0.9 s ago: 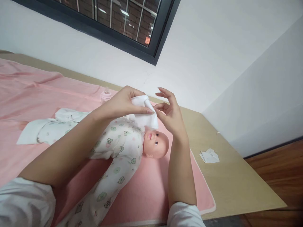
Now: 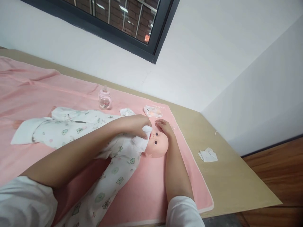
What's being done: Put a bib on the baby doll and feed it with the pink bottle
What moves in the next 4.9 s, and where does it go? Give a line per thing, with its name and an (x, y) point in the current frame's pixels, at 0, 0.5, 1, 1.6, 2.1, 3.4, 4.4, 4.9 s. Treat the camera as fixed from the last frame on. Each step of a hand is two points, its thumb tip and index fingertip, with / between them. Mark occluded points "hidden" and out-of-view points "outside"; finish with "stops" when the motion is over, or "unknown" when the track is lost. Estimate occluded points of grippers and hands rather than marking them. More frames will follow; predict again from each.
white tissue: (144, 136) (145, 133) (146, 130) (147, 129) (148, 130) (149, 131) (146, 135) (145, 133)
left hand: (145, 136)/(141, 131) (143, 135)/(141, 127) (143, 130)/(141, 124) (143, 128)/(142, 125) (146, 131)/(143, 126) (147, 131)/(145, 128) (144, 135)/(141, 130) (143, 135)/(140, 130)

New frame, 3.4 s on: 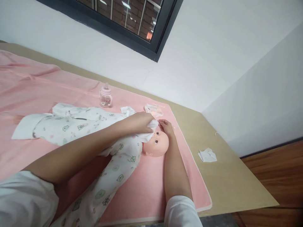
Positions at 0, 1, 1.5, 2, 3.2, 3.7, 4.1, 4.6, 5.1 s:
white tissue: (150, 130) (147, 133) (146, 131) (149, 127) (151, 131) (149, 132) (147, 118) (144, 108) (140, 108)
left hand: (148, 130)/(146, 127) (145, 134)/(142, 128) (144, 134)/(141, 129) (145, 129)/(144, 126) (148, 132)/(144, 130) (146, 129)/(142, 127) (142, 118)/(140, 120) (137, 104)/(142, 109) (127, 92)/(134, 91)
right hand: (160, 122)/(159, 120) (160, 122)/(159, 120) (159, 121)/(159, 120) (160, 121)/(159, 120) (160, 122)/(159, 120) (160, 122)/(159, 120) (160, 121)/(160, 120) (148, 110)/(151, 91) (148, 105)/(154, 93)

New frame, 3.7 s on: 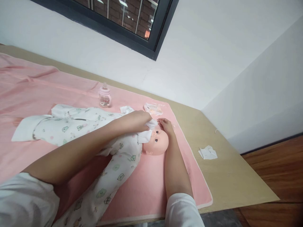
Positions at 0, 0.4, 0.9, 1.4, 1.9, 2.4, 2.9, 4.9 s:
white tissue: (148, 131) (146, 117) (143, 108) (140, 108) (153, 113) (157, 108) (155, 107) hidden
left hand: (145, 128)/(141, 126) (141, 117)/(139, 119) (136, 104)/(141, 109) (125, 91)/(132, 91) (105, 74)/(109, 77) (88, 74)/(89, 78) (96, 78)/(95, 80) unknown
right hand: (160, 120)/(159, 119) (159, 119)/(160, 118) (146, 109)/(149, 90) (146, 104)/(153, 91) (159, 104)/(158, 104) (159, 102)/(158, 99) (160, 107)/(159, 100) unknown

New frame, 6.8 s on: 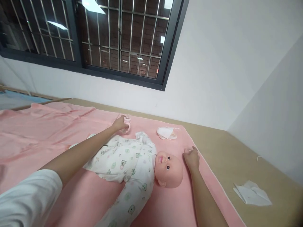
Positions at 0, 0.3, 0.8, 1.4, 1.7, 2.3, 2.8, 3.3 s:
pink baby bottle with handles: (128, 125) (134, 120) (143, 127) (147, 141) (149, 141) (147, 139) (151, 143) (152, 143)
clear bottle cap: (188, 152) (188, 152) (192, 142) (171, 134) (166, 136) (159, 133) (165, 136) (167, 137)
right hand: (186, 153)/(194, 147) (187, 152)/(194, 147) (187, 137)/(196, 135) (170, 133)/(174, 125) (161, 136)/(170, 126) (150, 148)/(170, 122) (139, 158)/(174, 125) (143, 152)/(176, 127)

